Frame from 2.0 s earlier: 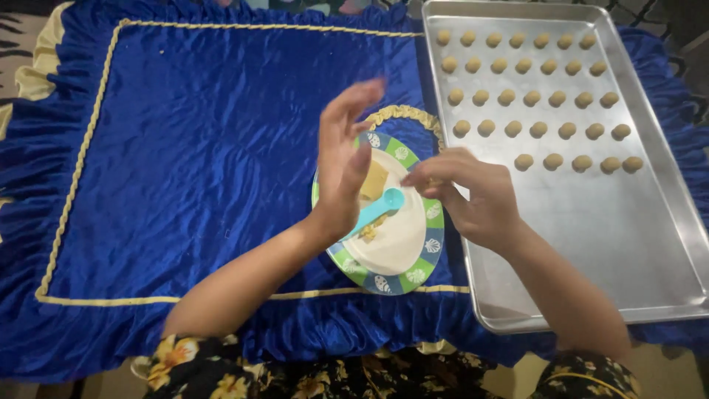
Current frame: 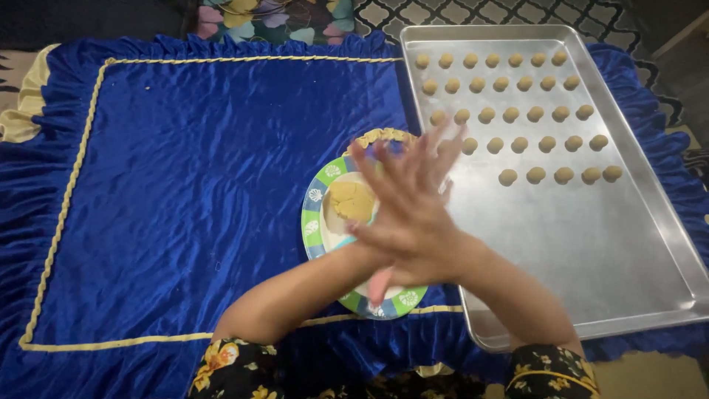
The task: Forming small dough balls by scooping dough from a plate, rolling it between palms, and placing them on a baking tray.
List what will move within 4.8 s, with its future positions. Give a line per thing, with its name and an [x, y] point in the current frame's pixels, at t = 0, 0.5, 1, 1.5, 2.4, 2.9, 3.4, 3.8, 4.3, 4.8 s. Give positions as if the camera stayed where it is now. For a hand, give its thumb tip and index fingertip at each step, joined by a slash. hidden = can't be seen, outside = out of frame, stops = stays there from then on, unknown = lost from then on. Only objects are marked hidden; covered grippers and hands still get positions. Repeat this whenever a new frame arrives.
left hand: [455, 169]/[447, 111] [405, 152]/[433, 128] [375, 131]/[416, 83] [396, 146]/[443, 107] [368, 127]/[416, 98] [380, 132]/[432, 115] [415, 178]/[401, 116] [376, 135]/[417, 103] [388, 146]/[410, 107] [359, 166]/[434, 106]
right hand: [374, 316]/[344, 228] [400, 227]/[392, 134] [371, 260]/[363, 158] [361, 289]/[333, 193] [373, 264]/[344, 181] [381, 230]/[366, 143] [389, 214]/[385, 117] [383, 215]/[373, 121] [385, 218]/[366, 130] [363, 254]/[336, 169]

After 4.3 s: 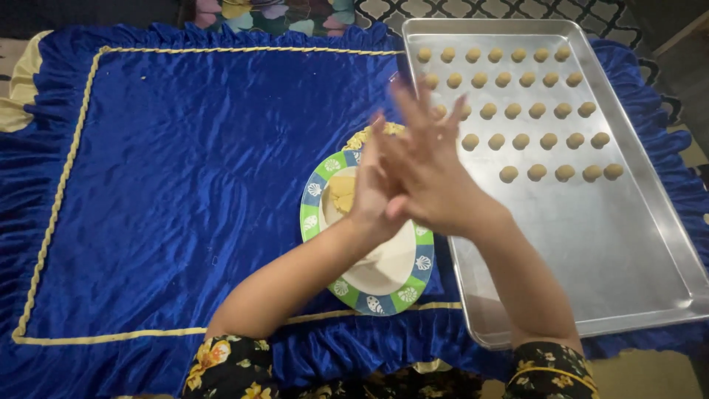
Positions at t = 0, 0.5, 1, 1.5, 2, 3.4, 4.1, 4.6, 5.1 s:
small yellow dough ball: hidden hidden hidden hidden hidden [428, 164] [397, 169] [377, 173] [375, 171]
left hand: [391, 140]/[414, 100] [361, 160]/[439, 99] [447, 134]/[505, 88] [476, 133]/[502, 92] [421, 138]/[443, 116] [428, 168]/[454, 138] [426, 141]/[463, 123] [354, 97]/[426, 81] [342, 111]/[404, 79]
right hand: [387, 214]/[369, 123] [364, 250]/[338, 163] [383, 221]/[368, 128] [386, 216]/[371, 120] [384, 186]/[394, 114] [412, 162]/[435, 147] [409, 157]/[436, 126] [372, 167]/[367, 150] [375, 182]/[362, 140]

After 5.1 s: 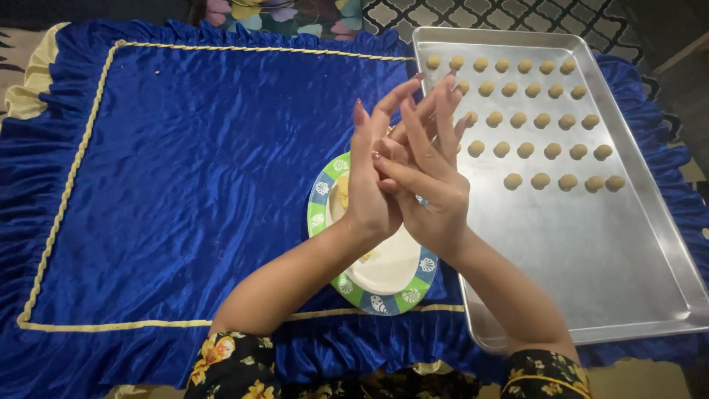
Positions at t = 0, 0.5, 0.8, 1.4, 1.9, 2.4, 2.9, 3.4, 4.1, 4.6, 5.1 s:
left hand: [361, 111]/[421, 83] [359, 109]/[411, 83] [397, 107]/[410, 80] [364, 121]/[415, 84] [380, 143]/[406, 91] [398, 184]/[404, 109] [385, 127]/[443, 117] [372, 121]/[424, 108] [411, 145]/[429, 112] [416, 122]/[471, 108] [389, 117]/[443, 106]
right hand: [390, 182]/[378, 140] [383, 165]/[373, 146] [406, 148]/[392, 128] [377, 233]/[381, 147] [377, 287]/[353, 198] [401, 242]/[393, 142] [397, 234]/[397, 135] [379, 267]/[350, 170] [402, 237]/[377, 153] [405, 218]/[394, 124] [390, 245]/[357, 152]

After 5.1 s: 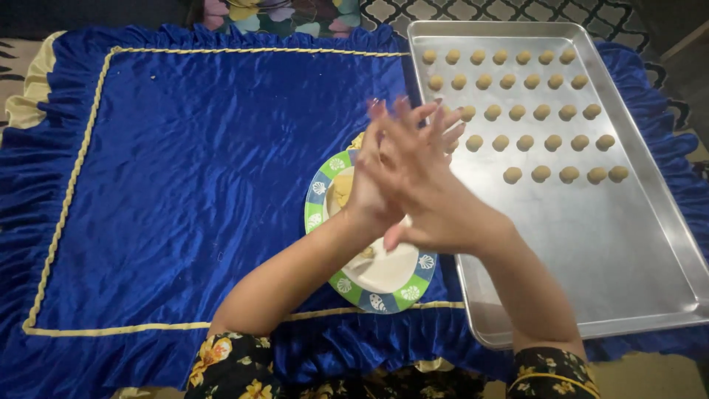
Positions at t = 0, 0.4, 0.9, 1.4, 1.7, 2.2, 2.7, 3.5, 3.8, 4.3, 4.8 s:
small yellow dough ball: hidden hidden [404, 149] [423, 157] [426, 161] [425, 161] [421, 161] [421, 163] [418, 161] hidden hidden
left hand: [381, 114]/[437, 101] [407, 127]/[428, 106] [401, 106]/[434, 86] [436, 164]/[453, 128] [432, 168]/[451, 134] [428, 164]/[453, 127] [435, 172]/[446, 136] [431, 170]/[455, 131] [434, 172]/[450, 130] [429, 165]/[445, 124] [432, 163]/[443, 118]
right hand: [383, 245]/[349, 151] [382, 159]/[400, 99] [408, 150]/[400, 129] [404, 159]/[421, 139] [413, 157]/[421, 144] [415, 156]/[430, 154] [420, 154]/[425, 153] [416, 153]/[421, 154] [417, 153]/[419, 152] [406, 154]/[416, 151] [412, 146]/[414, 150]

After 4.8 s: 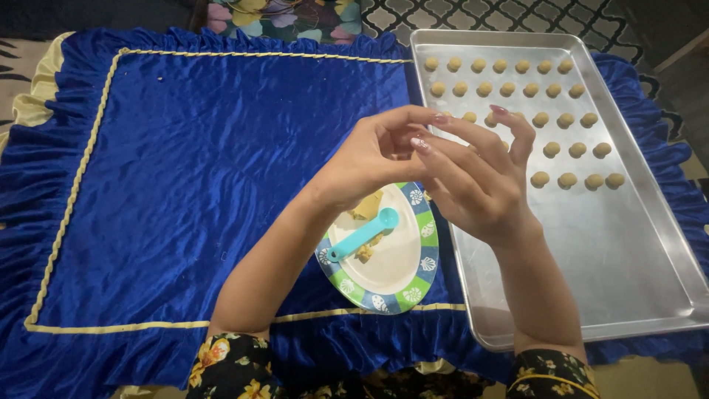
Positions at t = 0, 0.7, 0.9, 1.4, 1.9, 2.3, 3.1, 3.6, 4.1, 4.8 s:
small yellow dough ball: hidden [420, 159] [422, 159] [427, 159] [439, 159] [439, 146] [499, 173] [489, 179] stops
left hand: [438, 164]/[449, 122] [437, 166]/[451, 125] [434, 157]/[453, 118] [435, 162]/[460, 123] [432, 148]/[459, 126] [427, 128]/[459, 113] [414, 99]/[452, 104] [417, 101]/[453, 111] stops
right hand: [418, 148]/[422, 152] [418, 152]/[426, 151] [419, 149]/[428, 150] [419, 154]/[432, 154] [411, 165]/[448, 134] [424, 148]/[448, 128] [495, 174]/[496, 165] [496, 175]/[500, 156] [466, 171]/[471, 149] [509, 159]/[510, 143]

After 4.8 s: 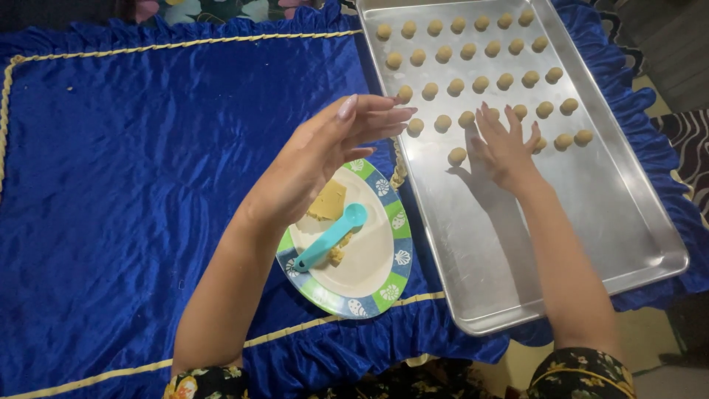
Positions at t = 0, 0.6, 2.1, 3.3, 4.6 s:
left hand: [354, 104]/[401, 108] [357, 108]/[403, 109] [366, 114]/[398, 110] [371, 117]/[398, 115] [365, 119]/[394, 113]
right hand: [474, 131]/[475, 112] [463, 136]/[467, 119] [521, 105]/[525, 105] [539, 103]/[545, 107] [518, 106]/[524, 108]

